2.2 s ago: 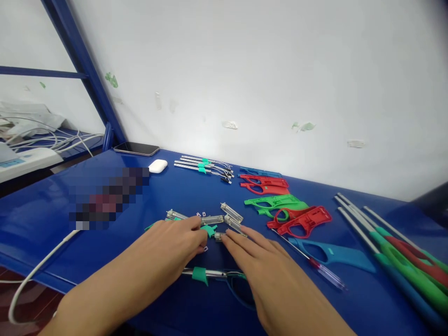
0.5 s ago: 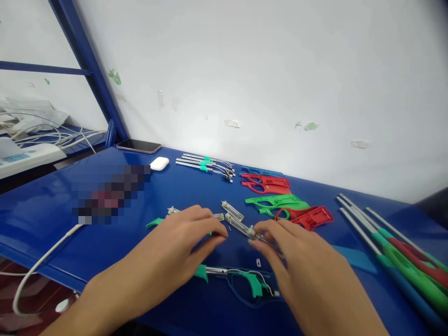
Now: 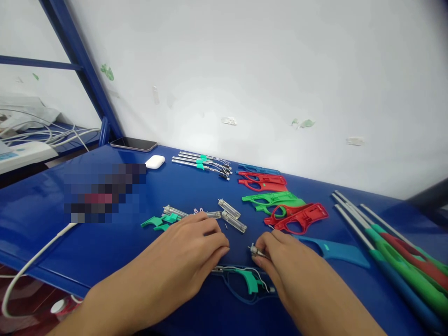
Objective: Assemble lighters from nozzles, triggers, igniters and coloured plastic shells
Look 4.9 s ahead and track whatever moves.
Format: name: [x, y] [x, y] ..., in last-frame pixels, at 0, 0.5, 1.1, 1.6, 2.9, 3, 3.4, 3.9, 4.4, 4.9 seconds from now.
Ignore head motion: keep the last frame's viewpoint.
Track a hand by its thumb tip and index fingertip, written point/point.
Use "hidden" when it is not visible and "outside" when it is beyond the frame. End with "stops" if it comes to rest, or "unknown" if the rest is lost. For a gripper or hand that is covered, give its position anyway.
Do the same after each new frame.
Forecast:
clear lighter fuel tank: [259, 252] [258, 252] [257, 252] [273, 242] [282, 238] [279, 237] [286, 242] [253, 241] [249, 249] [240, 245]
small metal clip: [257, 261] [257, 261] [257, 261] [257, 261] [248, 241] [244, 235] [244, 239] [239, 245] [236, 254] [227, 247]
left hand: [226, 247]/[226, 261] [225, 246]/[224, 259] [224, 236]/[227, 246] [226, 244]/[231, 253] [254, 248]/[256, 252] [254, 246]/[256, 251] [255, 246]/[244, 254] [249, 247]/[236, 263] [245, 248]/[231, 266] [243, 241]/[229, 261]

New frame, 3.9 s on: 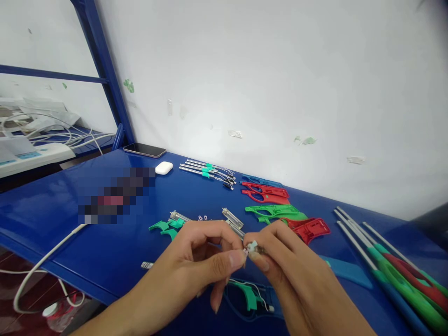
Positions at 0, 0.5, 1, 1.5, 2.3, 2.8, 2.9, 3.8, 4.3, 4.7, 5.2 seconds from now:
clear lighter fuel tank: [257, 249] [253, 257] [244, 253] [239, 249] [278, 275] [266, 276] [264, 281] [276, 293] [287, 283] [279, 278] [271, 280]
small metal clip: [245, 251] [242, 259] [234, 253] [231, 247] [262, 274] [254, 277] [252, 282] [263, 294] [269, 278] [261, 276] [260, 279]
left hand: [255, 253]/[242, 269] [250, 254]/[237, 272] [249, 248]/[235, 267] [243, 241]/[229, 263] [251, 299]/[256, 291] [248, 298]/[246, 305] [246, 296]/[245, 302] [246, 297]/[252, 289] [247, 270]/[252, 286] [243, 272]/[251, 292] [247, 276]/[247, 298]
right hand: [256, 248]/[241, 261] [257, 251]/[246, 273] [251, 254]/[234, 253] [253, 250]/[233, 249] [271, 281]/[259, 268] [274, 275]/[264, 283] [281, 282]/[262, 283] [284, 281]/[266, 281] [275, 281]/[273, 264] [278, 277]/[270, 278] [277, 281]/[266, 277]

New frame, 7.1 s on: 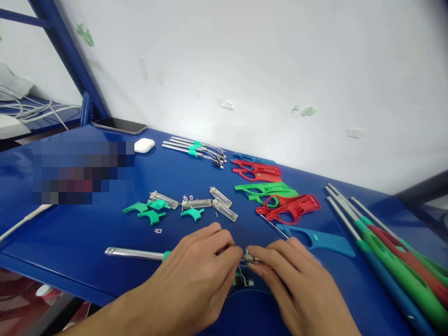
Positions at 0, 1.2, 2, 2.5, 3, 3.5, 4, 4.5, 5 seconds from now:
clear lighter fuel tank: [252, 259] [252, 272] [257, 275] [258, 274] [258, 274] [259, 274] [264, 273] stops
blue lighter body with nozzle and green trigger: [237, 281] [238, 282] [231, 275] [231, 277] [231, 277] [230, 276] [231, 276] [232, 275] [229, 268]
left hand: [235, 256]/[234, 275] [220, 267]/[240, 275] [245, 286]/[242, 278] [246, 288]/[240, 281] [241, 287]/[243, 279] [236, 285]/[240, 281] [245, 294]/[244, 283] [234, 279]/[242, 283] [240, 285]/[243, 283]
right hand: [259, 262]/[246, 254] [265, 274]/[252, 273] [271, 271]/[254, 273] [270, 278]/[258, 276] [280, 279]/[260, 272] [282, 280]/[261, 273] [281, 288]/[266, 266] [298, 265]/[284, 249] [293, 193]/[289, 184]

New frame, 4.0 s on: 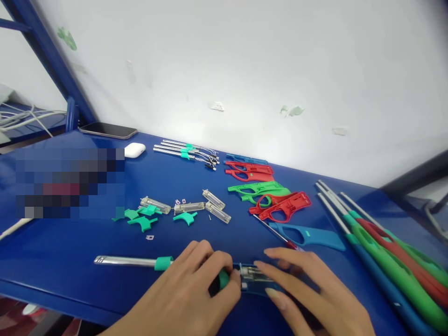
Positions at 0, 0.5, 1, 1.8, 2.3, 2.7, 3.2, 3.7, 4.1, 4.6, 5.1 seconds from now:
blue plastic shell cover: [311, 235] [311, 235] [311, 235] [311, 235] [310, 234] [311, 241] [315, 235] [332, 235] [275, 294] [261, 304] [259, 313]
blue lighter body with nozzle and green trigger: [225, 279] [227, 278] [223, 271] [217, 273] [217, 273] [217, 273] [217, 273] [217, 273] [217, 273] [217, 273] [219, 282]
left hand: [238, 296]/[238, 285] [228, 282]/[237, 285] [233, 288]/[236, 285] [171, 230]/[186, 220] [163, 240]/[179, 219] unknown
right hand: [274, 287]/[259, 266] [289, 263]/[275, 248] [284, 192]/[280, 183] [301, 211]/[300, 202] [308, 235]/[306, 223] [311, 246]/[311, 236] [314, 249]/[313, 238] [346, 256]/[320, 235] [306, 282]/[272, 249] [286, 276]/[262, 250] [278, 299]/[258, 259]

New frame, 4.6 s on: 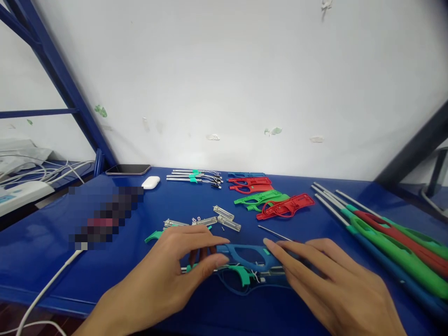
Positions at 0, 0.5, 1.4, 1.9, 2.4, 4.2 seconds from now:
blue plastic shell cover: [262, 259] [264, 269] [254, 273] [254, 273] [255, 276] [261, 285]
blue lighter body with nozzle and green trigger: [239, 277] [240, 281] [237, 280] [237, 279] [236, 280] [246, 292]
left hand: [222, 253]/[229, 242] [212, 261]/[230, 251] [209, 268]/[224, 260] [209, 269]/[225, 264] [209, 271]/[222, 264] [209, 271]/[227, 267]
right hand: [294, 265]/[268, 242] [288, 280]/[267, 252] [270, 290]/[259, 256] [270, 287]/[256, 256] [268, 282]/[253, 255] unknown

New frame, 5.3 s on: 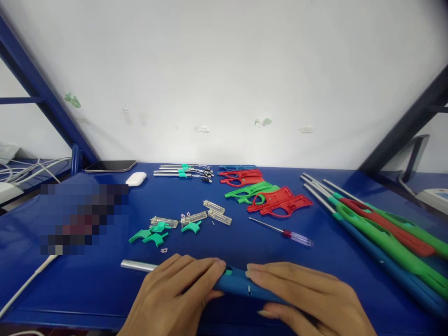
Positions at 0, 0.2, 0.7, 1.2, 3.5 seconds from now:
blue plastic shell cover: [253, 291] [255, 294] [248, 282] [236, 292] [235, 286]
blue lighter body with nozzle and green trigger: [238, 281] [236, 275] [234, 277] [231, 287] [218, 273]
left hand: [210, 283]/[224, 269] [202, 283]/[223, 266] [213, 285]/[227, 264] [224, 291]/[234, 278] [195, 227]/[208, 229]
right hand: [264, 303]/[247, 276] [259, 302]/[254, 257] [257, 287]/[246, 271] [249, 297]/[231, 280] [286, 269]/[268, 248]

